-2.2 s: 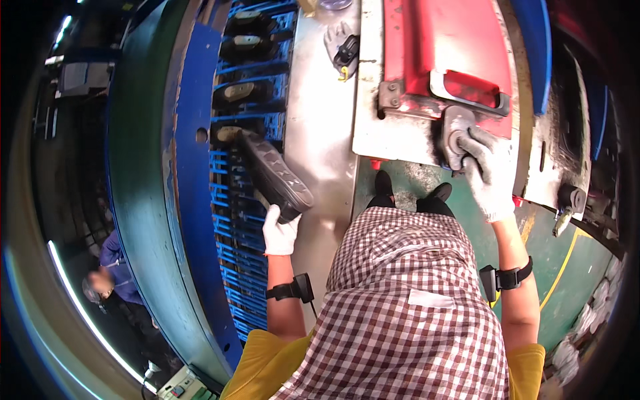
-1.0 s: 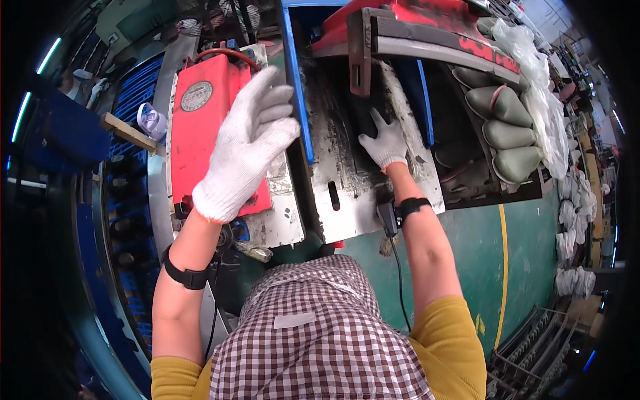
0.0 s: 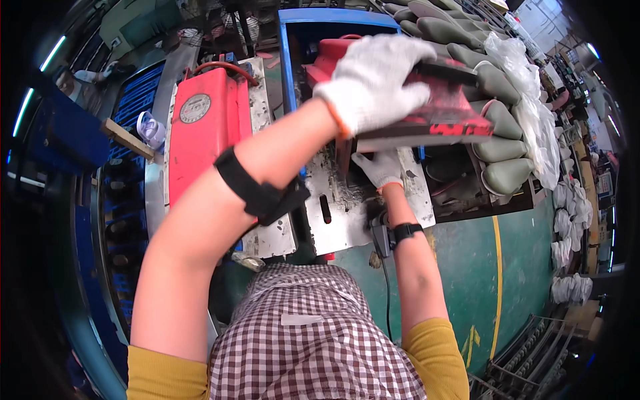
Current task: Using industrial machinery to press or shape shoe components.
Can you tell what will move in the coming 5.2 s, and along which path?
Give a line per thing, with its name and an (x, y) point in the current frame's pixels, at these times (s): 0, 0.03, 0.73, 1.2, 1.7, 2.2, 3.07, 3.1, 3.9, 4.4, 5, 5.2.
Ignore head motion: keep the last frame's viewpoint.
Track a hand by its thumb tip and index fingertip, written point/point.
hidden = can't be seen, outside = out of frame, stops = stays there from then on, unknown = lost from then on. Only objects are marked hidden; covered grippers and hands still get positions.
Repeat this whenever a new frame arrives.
red press lid with black handle and white dial label: (405, 92) (396, 96) (351, 123) (351, 128) (350, 123) stops
metal locking cam with taped lever: (243, 260) (243, 260) (243, 260) (243, 260) (243, 260) (212, 254) (211, 255) (212, 255) (202, 260) (204, 258) stops
left hand: (415, 86)/(416, 50) (414, 99)/(421, 62) (360, 198)/(373, 191) (340, 217)/(358, 197) (215, 225)/(209, 220) (234, 228)/(221, 227) (235, 223)/(223, 221) (235, 222)/(223, 220) (237, 223)/(227, 213) (236, 223)/(227, 215) (234, 223)/(223, 216) (232, 225)/(220, 218)
right hand: (354, 157)/(366, 141) (358, 158)/(369, 146) (395, 253)/(377, 256) (411, 236)/(405, 235) (295, 235)/(295, 233) (231, 254)/(242, 252) (242, 236)/(251, 236) (243, 235)/(252, 235) (236, 252)/(245, 243) (235, 252)/(242, 241) (232, 250)/(242, 243) (229, 249)/(239, 244)

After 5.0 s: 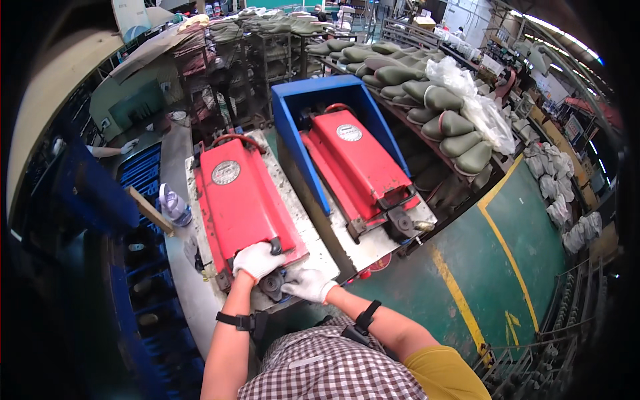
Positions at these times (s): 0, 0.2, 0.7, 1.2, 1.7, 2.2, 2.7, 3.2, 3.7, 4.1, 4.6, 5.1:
black shoe on a green last: hidden hidden hidden hidden hidden hidden hidden hidden hidden (247, 229) (237, 233) (174, 307)
red press lid with black handle and grey dial label: (243, 205) (243, 205) (243, 205) (243, 205) (243, 205) (243, 205) (243, 205) (243, 205) (240, 205) (239, 169) (232, 160) (232, 160)
metal locking cam with taped lever: (279, 284) (278, 284) (279, 282) (279, 283) (276, 284) (276, 293) (276, 296) (279, 296) (273, 296) (275, 302) stops
left hand: (286, 259)/(271, 259) (284, 262)/(268, 261) (281, 261)/(265, 261) (280, 262)/(264, 261) (281, 262)/(266, 260) (282, 261)/(268, 258) (281, 262)/(269, 260) (284, 259)/(270, 258) (270, 249)/(261, 241) (216, 178)/(206, 144) (212, 281)/(201, 264) (193, 322)/(195, 313)
right hand: (284, 288)/(290, 283) (281, 289)/(287, 285) (279, 290)/(284, 285) (278, 289)/(283, 283) (279, 286)/(286, 285) (274, 304)/(285, 318) (273, 312)/(281, 321) (274, 309)/(277, 313) (280, 299)/(284, 305) (250, 234)/(260, 210) (252, 231)/(253, 210) (241, 294)/(229, 273)

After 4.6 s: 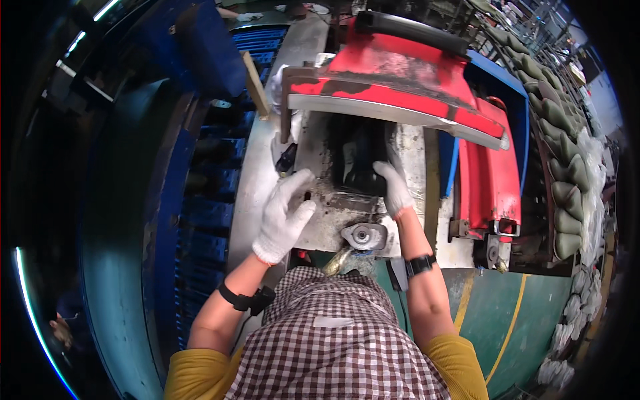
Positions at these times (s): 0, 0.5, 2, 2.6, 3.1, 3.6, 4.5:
black shoe on a green last: (360, 160) (255, 209) (201, 202) (198, 203) (204, 198) stops
black shoe on a green last: hidden hidden hidden hidden hidden (191, 325) (216, 275)
left hand: (312, 201)/(309, 175) (248, 219)/(255, 210) (204, 204)/(192, 204) (198, 206)/(195, 211) (188, 319)/(194, 327) (187, 325)/(189, 323) (211, 290)/(216, 283)
right hand: (376, 166)/(384, 145) (326, 225)/(326, 196) (363, 223)/(361, 216) (361, 225)/(358, 217) (366, 222)/(365, 218) (368, 221)/(368, 219) (348, 228)/(347, 220)

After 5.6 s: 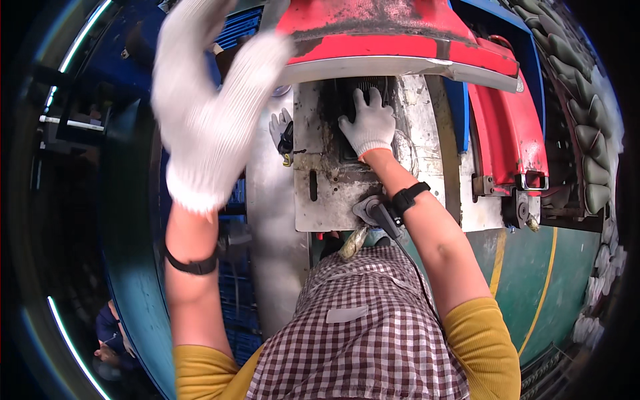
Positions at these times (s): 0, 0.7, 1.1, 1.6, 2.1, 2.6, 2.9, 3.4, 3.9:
black shoe on a green last: hidden hidden hidden hidden hidden hidden hidden (508, 128) (513, 162)
red press lid with black handle and white dial label: (508, 125) (508, 125) (508, 125) (508, 125) (508, 125) (508, 125) (518, 123) (570, 100) (575, 90)
red press lid with black handle and grey dial label: (385, 35) (384, 88) (364, 101) (366, 99) (393, 113) stops
metal locking cam with taped lever: (526, 214) (526, 214) (526, 214) (526, 214) (521, 214) (512, 216) (515, 217) (518, 217) (522, 218)
metal locking cam with taped lever: (363, 225) (363, 225) (370, 221) (388, 226) (408, 209) stops
left hand: (273, 30)/outside (395, 110)/(387, 92) (393, 183)/(377, 175) (390, 183)/(374, 175) (394, 166)/(391, 152) (477, 215)/(492, 193) (492, 200)/(517, 188) (570, 115)/(588, 98) (580, 102)/(578, 50)
right hand: (348, 121)/(362, 92) (421, 201)/(419, 200) (358, 248)/(348, 242) (386, 231)/(372, 234) (514, 199)/(517, 191) (509, 227)/(522, 221) (510, 227)/(522, 217) (493, 142)/(511, 122) (515, 171)/(500, 159)

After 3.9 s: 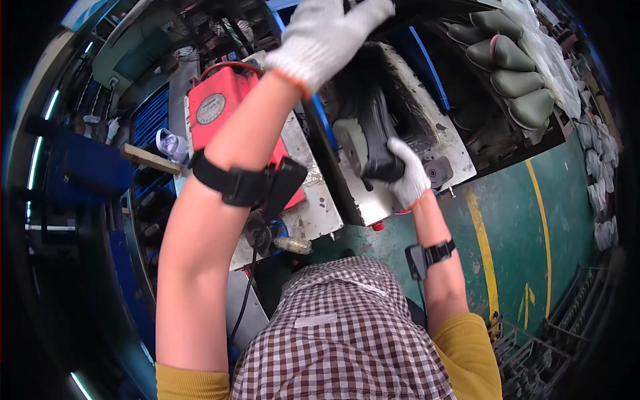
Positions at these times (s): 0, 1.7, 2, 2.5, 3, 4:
black shoe on a green last: (368, 135) (182, 269) (174, 267) stops
red press lid with black handle and white dial label: (420, 8) hidden hidden hidden (318, 48) (318, 48)
left hand: (383, 14)/outside (180, 273)/(187, 275) (221, 268)/(212, 272) (278, 301)/(238, 290) (279, 297)/(238, 289) (305, 270)/(307, 261)
right hand: (395, 140)/(377, 136) (305, 229)/(291, 220) (300, 227)/(287, 219) (294, 225)/(283, 218) (291, 223)/(283, 216) (275, 291)/(268, 288)

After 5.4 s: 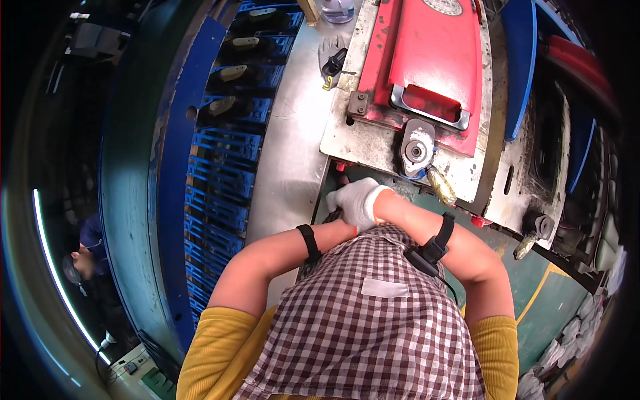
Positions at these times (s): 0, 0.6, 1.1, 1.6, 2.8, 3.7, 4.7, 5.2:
black shoe on a green last: hidden (201, 239) (201, 239) (209, 237) (329, 115) (555, 121) (552, 158) hidden
red press lid with black handle and white dial label: (582, 68) (582, 68) (582, 68) (582, 68) (582, 68) (582, 68) hidden (550, 118)
metal locking cam with taped lever: (535, 234) (535, 234) (535, 234) (535, 234) (535, 234) (535, 234) (535, 234) (522, 229)
metal locking cam with taped lever: (425, 163) (425, 163) (431, 159) (451, 165) (430, 146) (487, 170) stops
left hand: (380, 211)/(383, 209) (356, 205)/(359, 195) (237, 215)/(222, 227) (201, 236)/(208, 239) (283, 204)/(296, 173) unknown
right hand: (348, 216)/(333, 208) (362, 167)/(346, 141) (439, 177)/(447, 159) (449, 182)/(451, 173) (411, 188)/(424, 150) (530, 141)/(545, 121) (540, 157)/(560, 150) (502, 252)/(496, 237)

